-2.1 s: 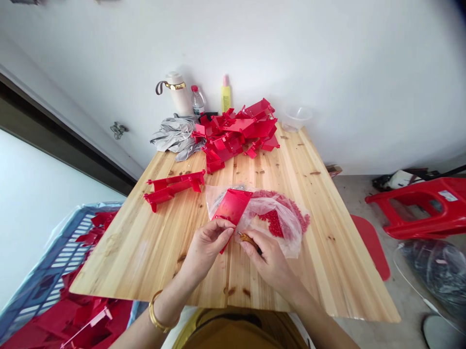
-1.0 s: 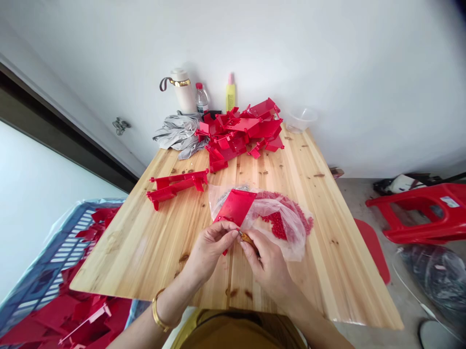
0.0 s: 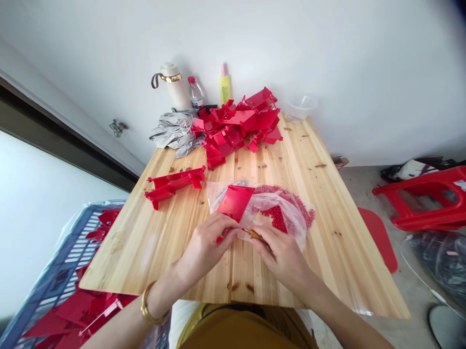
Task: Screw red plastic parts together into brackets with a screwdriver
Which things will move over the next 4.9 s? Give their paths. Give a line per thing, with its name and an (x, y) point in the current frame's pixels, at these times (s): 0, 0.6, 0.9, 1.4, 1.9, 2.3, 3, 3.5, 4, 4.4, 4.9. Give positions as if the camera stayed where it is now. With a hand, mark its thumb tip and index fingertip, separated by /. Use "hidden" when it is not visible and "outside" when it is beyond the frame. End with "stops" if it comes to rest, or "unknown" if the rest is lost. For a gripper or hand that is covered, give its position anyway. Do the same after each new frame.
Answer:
amber-handled screwdriver: (256, 235) (252, 240) (252, 240) (249, 243) (248, 245) (256, 239) (249, 237) (245, 231) (245, 231) (246, 232) (251, 233)
red plastic bracket: (234, 207) (234, 207) (234, 207) (234, 207) (234, 207) (234, 207) (235, 218) (233, 218) (231, 218) (231, 218) (234, 221)
left hand: (237, 231)/(241, 231) (236, 228)/(238, 232) (237, 231)/(238, 233) (236, 233)/(238, 239) (235, 238)/(236, 241) (214, 220)/(211, 207) (230, 236)/(234, 227) (231, 236)/(232, 225) (234, 238)/(233, 227) (233, 238)/(232, 231) (239, 239)/(238, 231)
right hand: (253, 239)/(247, 234) (251, 244)/(244, 238) (251, 244)/(245, 238) (248, 248)/(240, 241) (245, 251)/(238, 245) (251, 243)/(245, 238) (247, 240)/(242, 235) (251, 235)/(246, 227) (253, 235)/(248, 227) (249, 235)/(247, 230) (259, 233)/(252, 224)

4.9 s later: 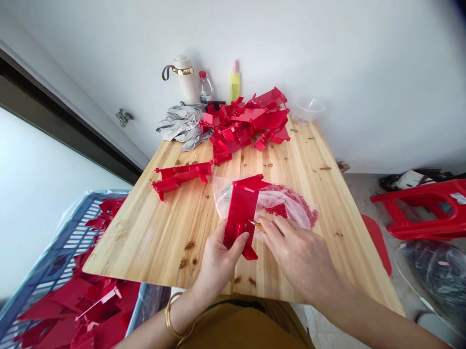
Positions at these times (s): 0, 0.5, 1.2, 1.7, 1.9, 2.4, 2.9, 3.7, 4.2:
amber-handled screwdriver: (259, 227) (253, 229) (225, 230) (279, 256) (302, 242) (305, 246) (286, 239) (277, 237) (278, 229)
red plastic bracket: (242, 214) (241, 216) (186, 145) (191, 155) (183, 158) stops
left hand: (246, 232)/(245, 224) (244, 238)/(244, 228) (186, 171)/(186, 156) (187, 155)/(186, 149) (237, 186)/(239, 185) (273, 212)/(273, 215) (270, 215)/(266, 210) (258, 228)/(272, 219) (237, 201)/(239, 204)
right hand: (268, 227)/(260, 218) (265, 232)/(255, 223) (221, 231)/(220, 243) (276, 257)/(268, 255) (298, 245)/(290, 242) (302, 247)/(292, 243) (283, 242)/(276, 232) (278, 241)/(269, 232) (273, 231)/(267, 223)

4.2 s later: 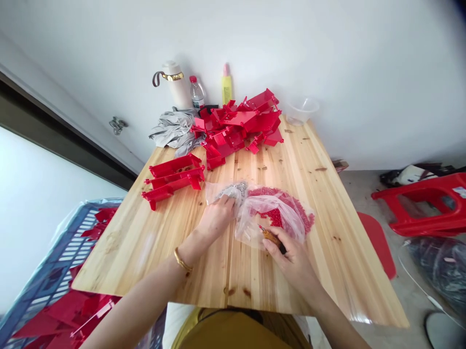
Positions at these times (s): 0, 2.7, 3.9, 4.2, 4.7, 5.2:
amber-handled screwdriver: (271, 238) (269, 221) (251, 209) (248, 211) (241, 268) (286, 254)
red plastic bracket: hidden (225, 123) (234, 190) (233, 197) (168, 209) (167, 196)
left hand: (230, 208)/(232, 210) (216, 126)/(224, 122) (233, 211)/(236, 194) (232, 216)/(235, 195) (160, 221)/(167, 213) (243, 221)/(247, 222)
right hand: (266, 240)/(260, 231) (264, 222)/(258, 214) (252, 213)/(245, 207) (246, 216)/(241, 219) (239, 275)/(235, 281) (282, 256)/(274, 253)

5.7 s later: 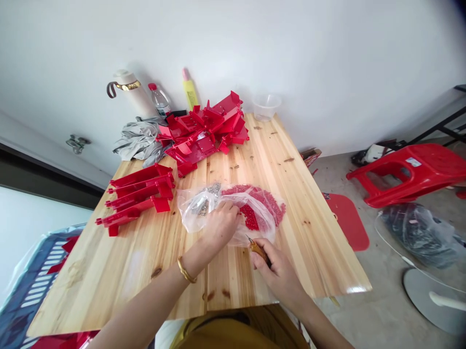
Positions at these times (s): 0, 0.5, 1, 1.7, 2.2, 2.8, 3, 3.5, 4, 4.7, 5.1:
amber-handled screwdriver: (258, 250) (241, 241) (236, 242) (232, 249) (230, 254) (230, 247) (228, 244) (221, 231) (220, 233) (210, 227) (211, 224)
left hand: (238, 213)/(239, 218) (228, 223)/(232, 225) (224, 235)/(229, 232) (227, 234)/(233, 230) (224, 238)/(228, 235) (204, 210)/(207, 212) (205, 211)/(208, 213) (202, 212)/(206, 213) (199, 210)/(203, 211) (198, 219)/(200, 219) (195, 219)/(200, 217)
right hand: (253, 254)/(248, 250) (239, 246)/(233, 230) (231, 245)/(225, 244) (232, 245)/(227, 252) (230, 248)/(224, 256) (228, 249)/(224, 255) (225, 247)/(222, 254) (216, 235)/(215, 243) (214, 236)/(216, 244) (206, 230)/(204, 232) (210, 228)/(205, 227)

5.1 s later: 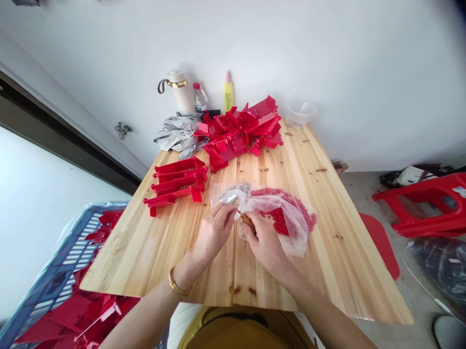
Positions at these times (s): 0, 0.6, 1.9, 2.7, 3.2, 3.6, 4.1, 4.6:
amber-handled screwdriver: (246, 220) (255, 215) (264, 208) (253, 208) (247, 217) (236, 262) (279, 248) (300, 249)
red plastic bracket: hidden hidden (225, 154) (240, 195) (240, 208) (167, 228) (166, 208) (166, 208)
left hand: (233, 212)/(237, 211) (236, 196)/(239, 197) (226, 165)/(223, 156) (239, 214)/(241, 195) (236, 222)/(242, 204) (164, 239)/(170, 224) (210, 226)/(219, 217) (271, 216)/(267, 220)
right hand: (245, 224)/(240, 222) (249, 216)/(243, 214) (259, 209)/(252, 205) (257, 215)/(253, 206) (247, 220)/(243, 223) (235, 267)/(233, 271) (273, 252)/(267, 250) (295, 251)/(287, 244)

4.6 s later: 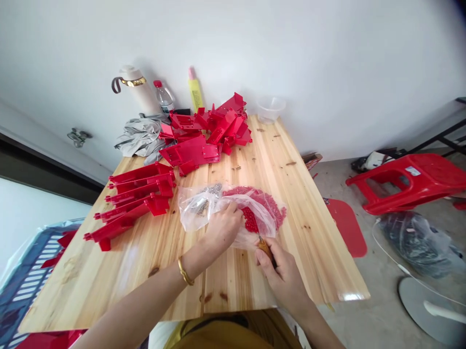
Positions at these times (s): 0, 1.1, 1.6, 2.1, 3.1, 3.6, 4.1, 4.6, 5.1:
amber-handled screwdriver: (264, 248) (238, 255) (233, 245) (222, 238) (222, 234) (233, 231) (230, 208) (226, 211) (225, 212)
red plastic bracket: (194, 161) (194, 161) (194, 161) (194, 161) (194, 161) (197, 160) (202, 169) (209, 194) (216, 196)
left hand: (241, 216)/(238, 220) (214, 242)/(214, 225) (203, 217)/(205, 219) (199, 215)/(201, 218) (209, 223)/(209, 210) (199, 159)/(200, 145) (198, 166)/(205, 161) (204, 199)/(214, 191) (208, 206)/(219, 196)
right hand: (259, 251)/(254, 245) (233, 258)/(226, 249) (228, 248)/(226, 242) (219, 243)/(217, 236) (219, 237)/(215, 229) (230, 235)/(224, 226) (225, 213)/(222, 202) (224, 216)/(219, 206) (231, 215)/(223, 209)

